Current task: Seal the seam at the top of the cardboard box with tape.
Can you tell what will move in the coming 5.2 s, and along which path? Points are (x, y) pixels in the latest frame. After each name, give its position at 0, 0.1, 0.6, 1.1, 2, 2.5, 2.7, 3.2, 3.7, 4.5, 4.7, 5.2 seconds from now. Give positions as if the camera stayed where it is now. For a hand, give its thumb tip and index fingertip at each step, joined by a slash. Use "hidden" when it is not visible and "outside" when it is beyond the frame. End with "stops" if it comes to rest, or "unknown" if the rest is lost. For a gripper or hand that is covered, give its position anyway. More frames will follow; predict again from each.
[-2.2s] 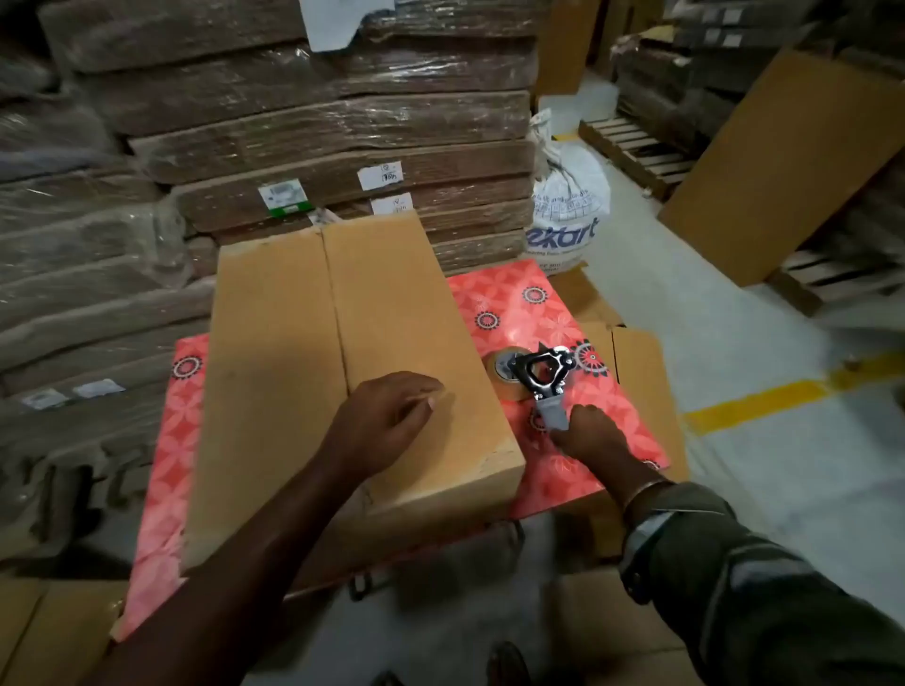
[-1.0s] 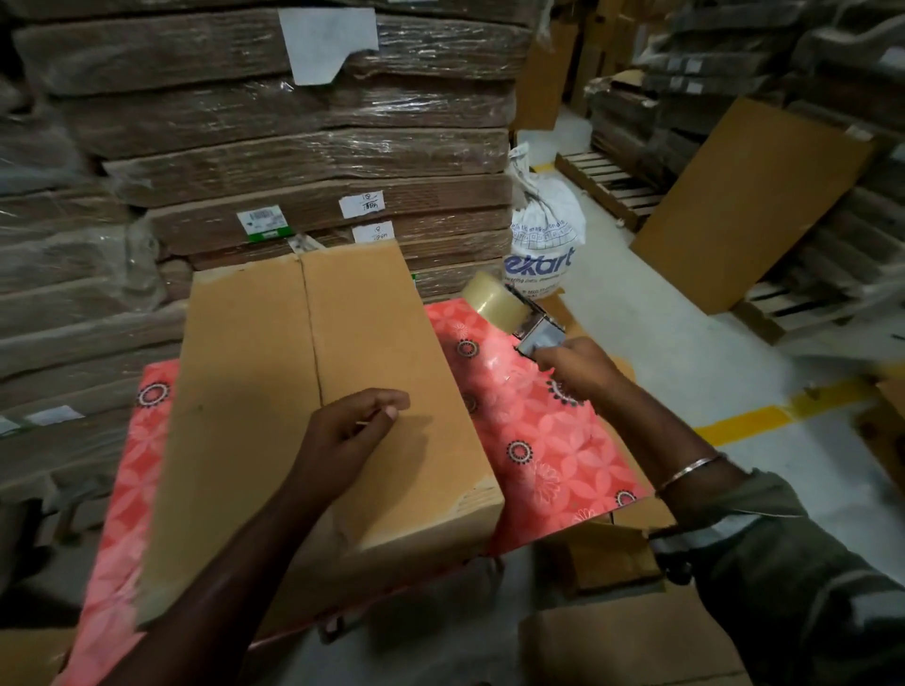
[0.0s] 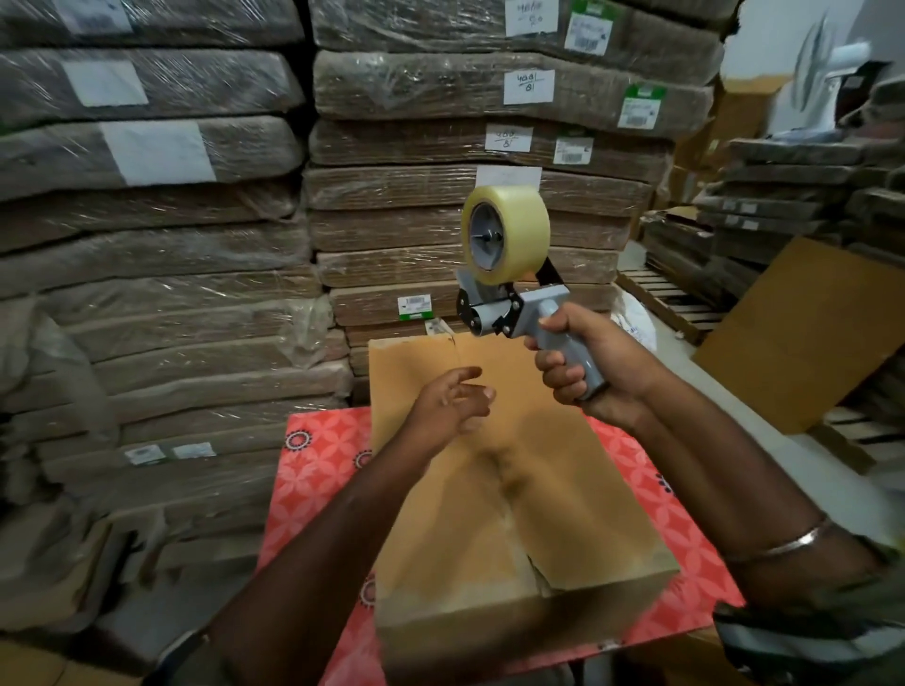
tape dispenser with clear tape roll: (515, 280) (508, 278) (541, 267) (529, 260) (455, 271) (452, 280) (453, 281) (452, 291) (451, 283) (449, 287) stops
left hand: (491, 390)/(483, 373) (468, 369)/(483, 377) (499, 379)/(506, 351) (493, 337)/(491, 341) (449, 321)/(444, 325) (449, 329)/(440, 330) (449, 326)/(440, 329) (435, 336)/(438, 337) (440, 334)/(434, 335) (433, 341)/(440, 336) (435, 340)/(437, 335) (423, 348)/(432, 349)
right hand: (540, 326)/(531, 343) (534, 325)/(523, 341) (564, 316)/(555, 330) (551, 305)/(544, 319) (458, 298)/(453, 306) (457, 306)/(454, 312) (458, 306)/(455, 313) (456, 315)/(454, 323) (457, 306)/(454, 313) (453, 309)/(451, 318) stops

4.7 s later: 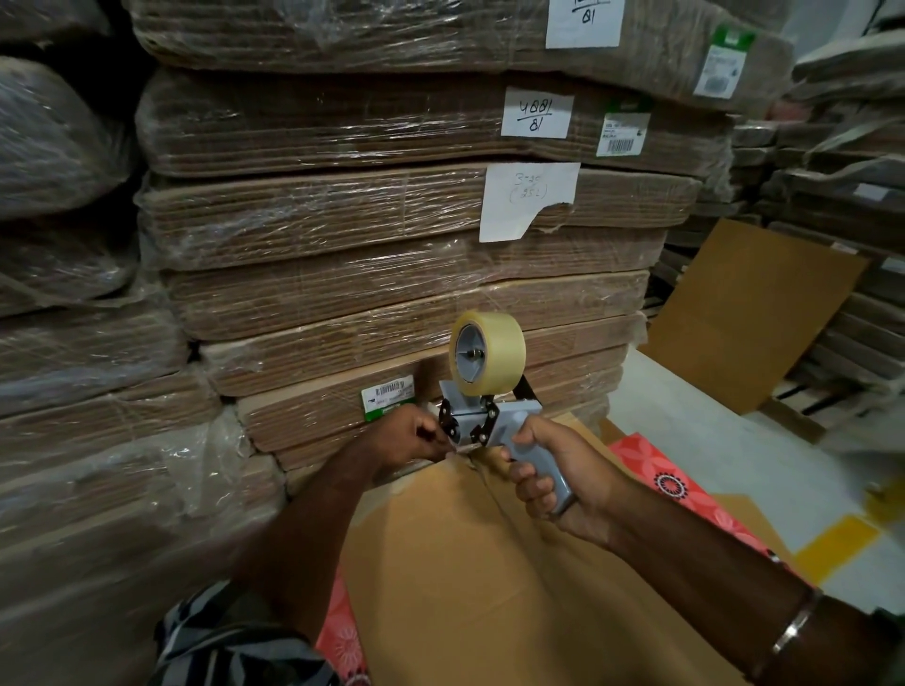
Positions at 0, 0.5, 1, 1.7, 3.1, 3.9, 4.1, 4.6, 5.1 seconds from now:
tape dispenser with clear tape roll: (492, 396) (495, 407) (499, 413) (497, 423) (548, 465) (556, 474) (545, 488) (631, 578) (650, 612)
left hand: (444, 458)/(450, 453) (423, 473)/(441, 473) (445, 403)/(467, 433) (452, 502)/(456, 433) (454, 474)/(472, 447) (451, 489)/(489, 472) (454, 492)/(478, 486) (451, 487)/(490, 465) (476, 498)/(496, 468)
right hand: (511, 443)/(507, 458) (513, 455)/(510, 468) (518, 464)/(514, 477) (520, 476)/(519, 488) (585, 553)/(567, 557) (577, 578)/(558, 568) (573, 597)/(561, 589) outside outside

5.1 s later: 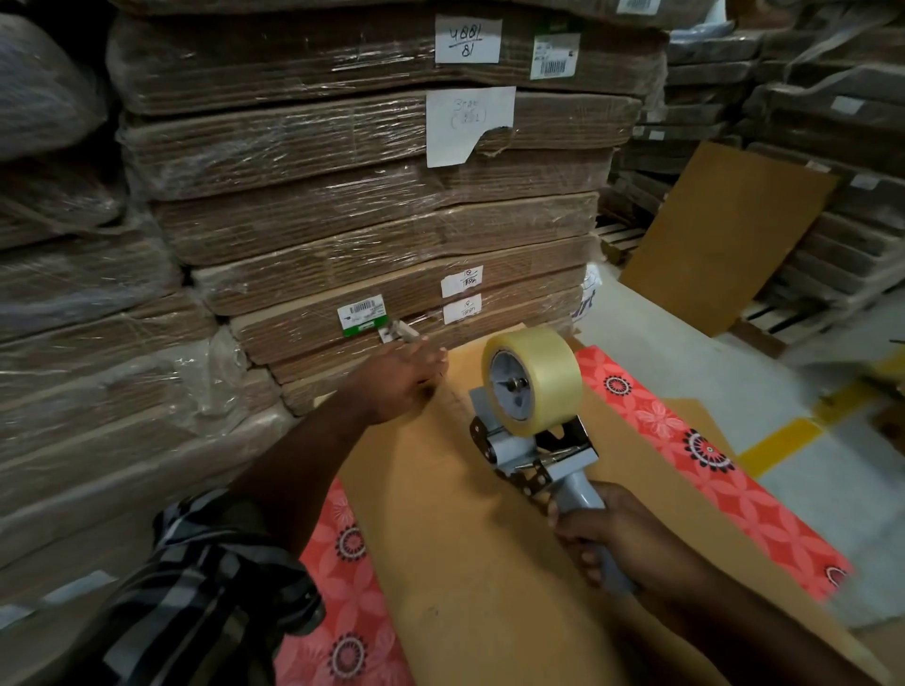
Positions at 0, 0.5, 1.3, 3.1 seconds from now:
tape dispenser with clear tape roll: (537, 430) (540, 427) (540, 420) (714, 629)
left hand: (429, 381)/(449, 362) (446, 393)/(455, 373) (452, 380)/(441, 375) (437, 363)/(437, 358)
right hand: (549, 532)/(547, 521) (561, 529)/(550, 512) (558, 522)/(555, 512) outside

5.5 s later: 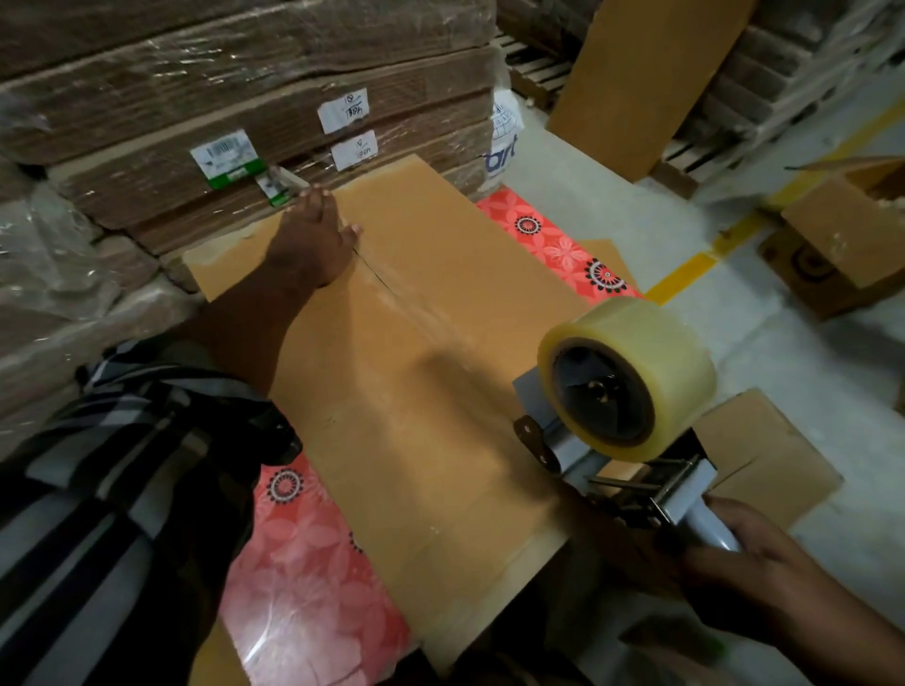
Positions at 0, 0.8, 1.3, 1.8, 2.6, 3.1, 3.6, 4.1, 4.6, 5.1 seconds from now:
tape dispenser with clear tape roll: hidden hidden hidden hidden hidden (887, 679) (751, 612) (700, 552) (696, 572) (785, 456)

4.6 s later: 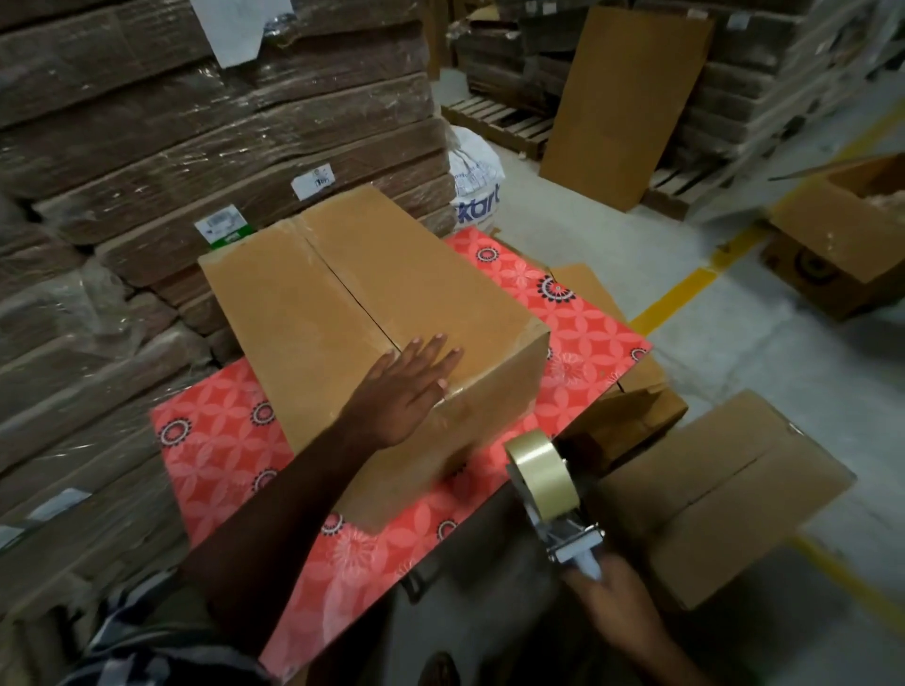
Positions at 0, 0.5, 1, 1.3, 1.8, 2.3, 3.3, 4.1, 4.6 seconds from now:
tape dispenser with clear tape roll: (554, 506) (601, 394) (590, 336) (566, 339) (554, 332) (569, 320) stops
left hand: (444, 383)/(459, 349) (446, 385)/(459, 348) (442, 382)/(453, 342) (438, 380)/(445, 338) (431, 368)/(424, 325) (271, 375)/(295, 374) (281, 351)/(283, 357) (294, 335)/(244, 336) (298, 331)/(246, 322)
right hand: (562, 585)/(566, 595) (605, 447)/(613, 455) (592, 377)/(618, 375) (578, 372)/(599, 364) (562, 360)/(592, 347) (478, 288)/(475, 263) (459, 268)/(457, 251) (402, 282)/(410, 240) (332, 318)/(337, 286)

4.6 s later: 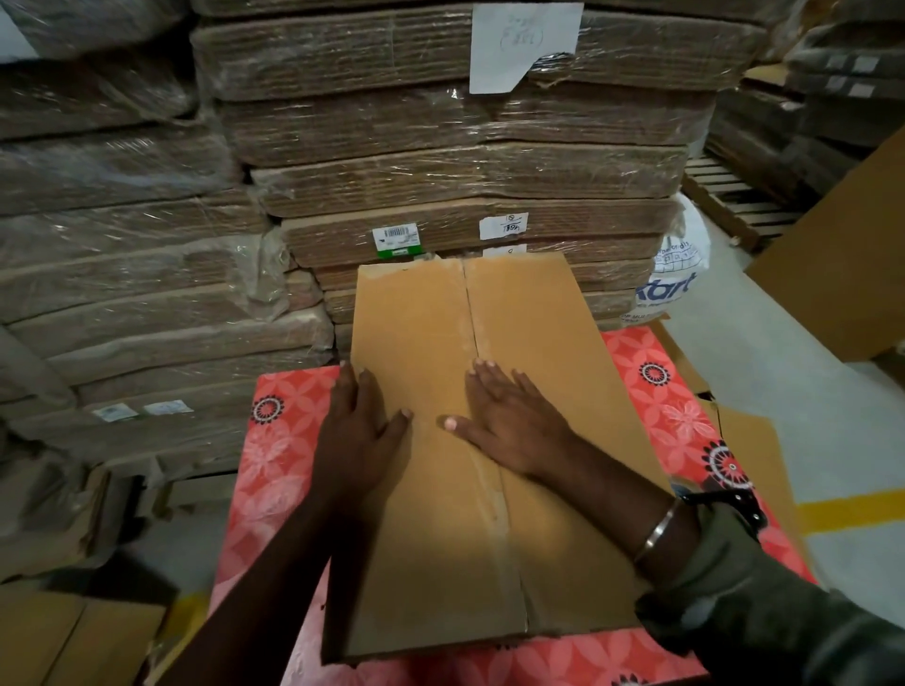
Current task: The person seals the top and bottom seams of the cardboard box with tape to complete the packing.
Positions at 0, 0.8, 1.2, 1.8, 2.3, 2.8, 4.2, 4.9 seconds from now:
brown cardboard box: (488, 438) (488, 438) (488, 438) (488, 438) (488, 438) (488, 438) (402, 453) (417, 433)
left hand: (408, 408)/(363, 367) (403, 405)/(363, 364) (406, 402)/(363, 359) (406, 406)/(361, 364) (406, 408)/(360, 368) (407, 410)/(361, 371) (476, 639)/(409, 590) (187, 453)/(183, 455)
right hand: (449, 418)/(472, 369) (419, 281)/(455, 261) (417, 267)/(448, 262) (439, 431)/(471, 383) outside/(505, 583) (543, 647)/(521, 635) (533, 378)/(547, 329) (553, 651)/(622, 537)

